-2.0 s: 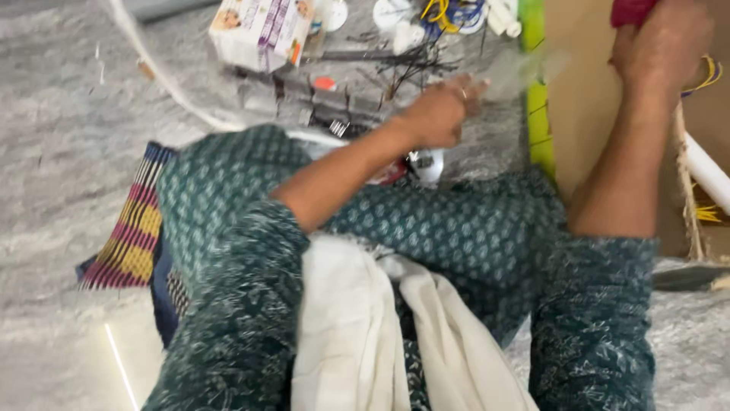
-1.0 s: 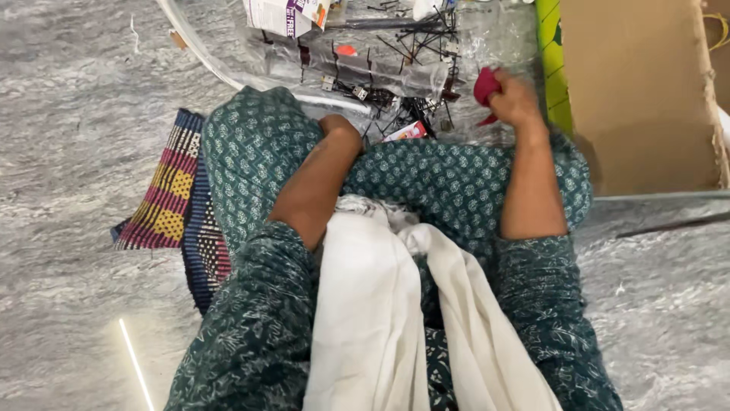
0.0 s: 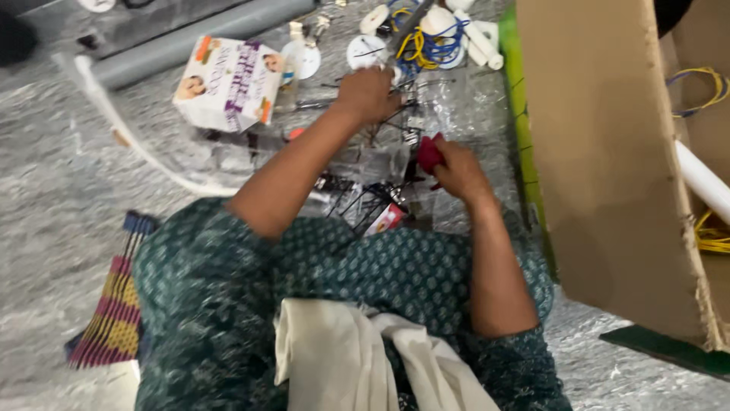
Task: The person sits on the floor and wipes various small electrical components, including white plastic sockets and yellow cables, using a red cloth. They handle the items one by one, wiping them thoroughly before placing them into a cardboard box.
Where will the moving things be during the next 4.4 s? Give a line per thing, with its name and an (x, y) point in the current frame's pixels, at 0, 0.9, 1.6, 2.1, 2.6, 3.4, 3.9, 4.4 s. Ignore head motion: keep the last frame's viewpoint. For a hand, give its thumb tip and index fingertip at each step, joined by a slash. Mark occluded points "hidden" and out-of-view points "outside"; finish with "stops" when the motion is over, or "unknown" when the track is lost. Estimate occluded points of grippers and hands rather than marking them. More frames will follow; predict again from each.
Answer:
red cloth: (429, 154) (442, 148) (469, 99) outside (483, 10) hidden hidden (443, 37)
short grey pipe: hidden hidden outside outside outside (359, 88) (371, 84) (371, 84)
thin dark metal strip: (411, 27) (408, 49) (377, 77) stops
blue wire coil around white disc: (439, 29) (387, 100) (381, 124) stops
small yellow wire coil: hidden hidden hidden outside outside (366, 105) (356, 96) (356, 96)
left hand: (402, 103)/(387, 80) (404, 114)/(392, 78) (334, 60)/(324, 31) unknown
right hand: (439, 166)/(434, 151) (450, 157)/(448, 141) (463, 100)/(473, 100) outside (487, 11)/outside (409, 103)/(401, 95) (500, 73)/(496, 72) (449, 35)/(453, 22)

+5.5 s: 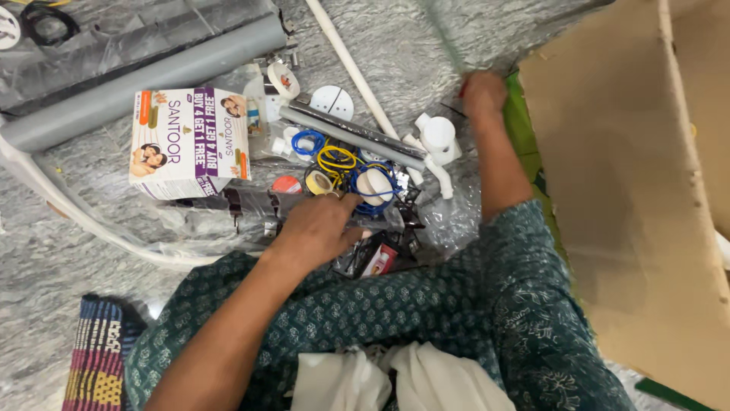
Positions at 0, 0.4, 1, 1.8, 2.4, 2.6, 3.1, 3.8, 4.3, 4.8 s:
red cloth: (464, 89) (467, 102) (455, 138) (438, 187) (432, 122) (421, 120) (475, 128) (418, 205) (388, 234) (428, 173)
round white junction box: (437, 132) (437, 132) (437, 132) (437, 132) (438, 120) (438, 116) (446, 151) (397, 226) (365, 228) (385, 238)
green hacksaw blade: (445, 41) (449, 49) (410, 81) (305, 244) (247, 248) stops
left hand: (363, 233)/(353, 202) (361, 231)/(352, 199) (360, 226)/(349, 200) (304, 172)/(296, 161) (398, 271)/(391, 255) (403, 273)/(393, 258) (381, 286)/(385, 279) (372, 225)/(396, 190) (344, 189)/(369, 188) (362, 194)/(397, 191)
right hand: (467, 91)/(472, 89) (470, 104)/(471, 98) (460, 105)/(462, 106) (438, 190)/(439, 181) (438, 133)/(453, 104) (422, 137)/(431, 107) (481, 138)/(461, 113) (397, 219)/(446, 186) (390, 248)/(382, 215) (435, 168)/(423, 146)

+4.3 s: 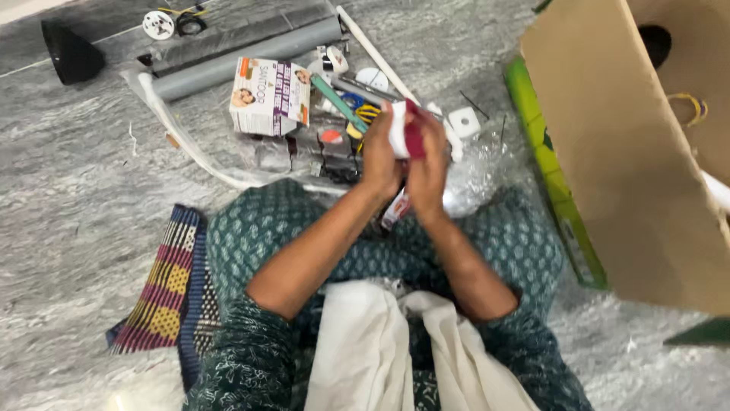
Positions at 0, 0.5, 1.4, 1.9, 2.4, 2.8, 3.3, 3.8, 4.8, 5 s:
red cloth: (414, 132) (445, 118) (449, 120) (448, 128) (433, 121) (446, 125) (426, 165) (426, 167) (443, 130) (430, 122)
round white junction box: (398, 129) (411, 122) (429, 129) (416, 115) (405, 127) (398, 112) (404, 128) (394, 109) (403, 120) (396, 133)
left hand: (384, 111)/(402, 114) (398, 105)/(422, 113) (450, 147)/(436, 123) (437, 136)/(419, 112) (389, 105)/(402, 112) (407, 127)/(412, 96) (412, 147)/(417, 113) (414, 116)/(407, 84) (411, 110)/(409, 101) (407, 112)/(413, 114)
right hand: (415, 144)/(411, 118) (450, 111)/(442, 97) (447, 140)/(433, 129) (453, 139)/(429, 127) (434, 140)/(429, 118) (451, 133)/(450, 112) (427, 129)/(417, 134) (432, 132)/(422, 142) (455, 124)/(459, 107) (421, 138)/(430, 108)

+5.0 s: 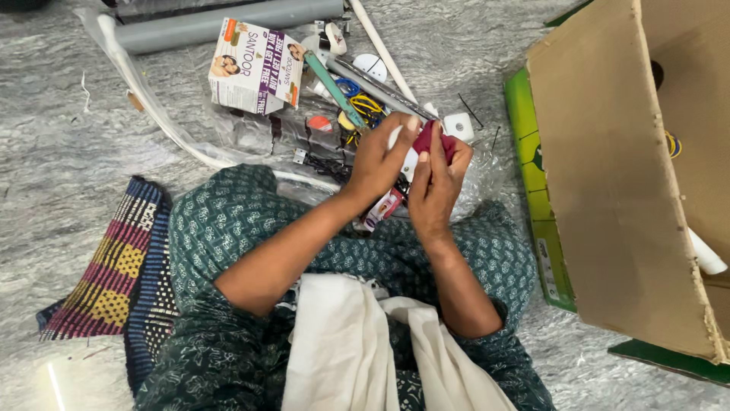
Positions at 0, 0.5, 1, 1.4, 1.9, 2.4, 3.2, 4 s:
red cloth: (433, 142) (437, 138) (434, 123) (425, 137) (428, 168) (428, 185) (415, 153) (404, 196)
round white junction box: (404, 151) (411, 150) (412, 142) (415, 153) (416, 139) (415, 144) (400, 157) (411, 159)
left hand: (414, 127)/(416, 130) (404, 110)/(409, 121) (433, 139)/(422, 127) (423, 161)/(419, 95) (431, 148)/(421, 95) (429, 145)/(431, 117) (388, 109)/(402, 129) (427, 131)/(414, 139)
right hand: (423, 157)/(436, 127) (424, 157)/(425, 126) (440, 143)/(442, 125) (434, 145)/(432, 136) (447, 146)/(438, 131) (444, 158)/(425, 138) (414, 168)/(413, 146) (437, 156)/(407, 140)

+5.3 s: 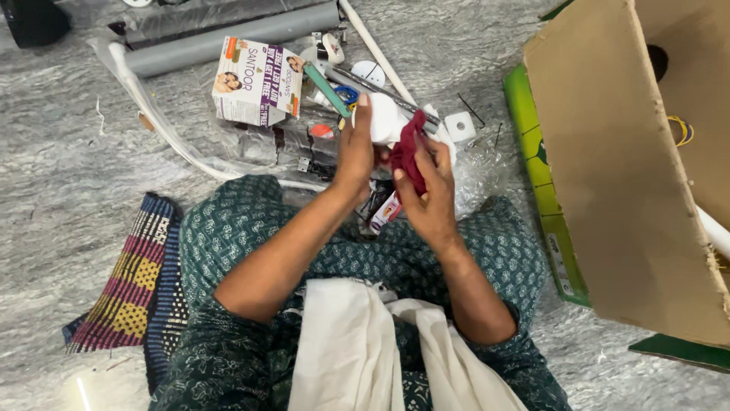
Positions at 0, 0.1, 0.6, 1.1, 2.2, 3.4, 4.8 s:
red cloth: (409, 153) (404, 159) (405, 181) (383, 182) (401, 171) (411, 152) (423, 179)
round white junction box: (383, 118) (381, 116) (399, 134) (379, 145) (394, 127) (393, 162) (401, 148)
left hand: (359, 99)/(380, 115) (367, 100)/(380, 111) (394, 111)/(386, 130) (378, 107)/(385, 122) (400, 118)/(398, 116) (393, 119)/(410, 137) (428, 157)/(400, 132)
right hand: (402, 173)/(412, 140) (396, 175)/(402, 153) (400, 168)/(399, 153) (379, 180)/(385, 166) (400, 170)/(401, 160) (408, 171)/(413, 143) (431, 164)/(426, 150)

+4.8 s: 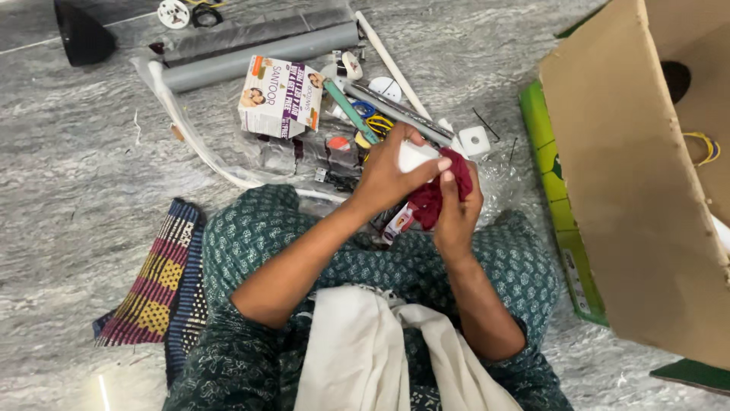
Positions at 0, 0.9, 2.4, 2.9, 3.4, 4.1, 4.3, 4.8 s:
red cloth: (439, 188) (439, 245) hidden (633, 154) (621, 125) (509, 145) (453, 181) (453, 214)
large cardboard box: (642, 180) (642, 180) (642, 180) (618, 219) (613, 205) (624, 210) stops
round white junction box: (417, 158) (414, 190) hidden hidden hidden hidden hidden hidden
bent white pipe fitting: (453, 137) (453, 137) (453, 137) (453, 137) (453, 137) (453, 137) (446, 159) (411, 201)
left hand: (445, 166)/(417, 142) (426, 205)/(421, 181) (384, 132)/(395, 134) (395, 133)/(401, 137) (401, 139)/(407, 147) (404, 142)/(410, 145) (402, 147)/(406, 149) (412, 159)/(409, 151)
right hand: (448, 174)/(444, 159) (421, 220)/(409, 195) unknown

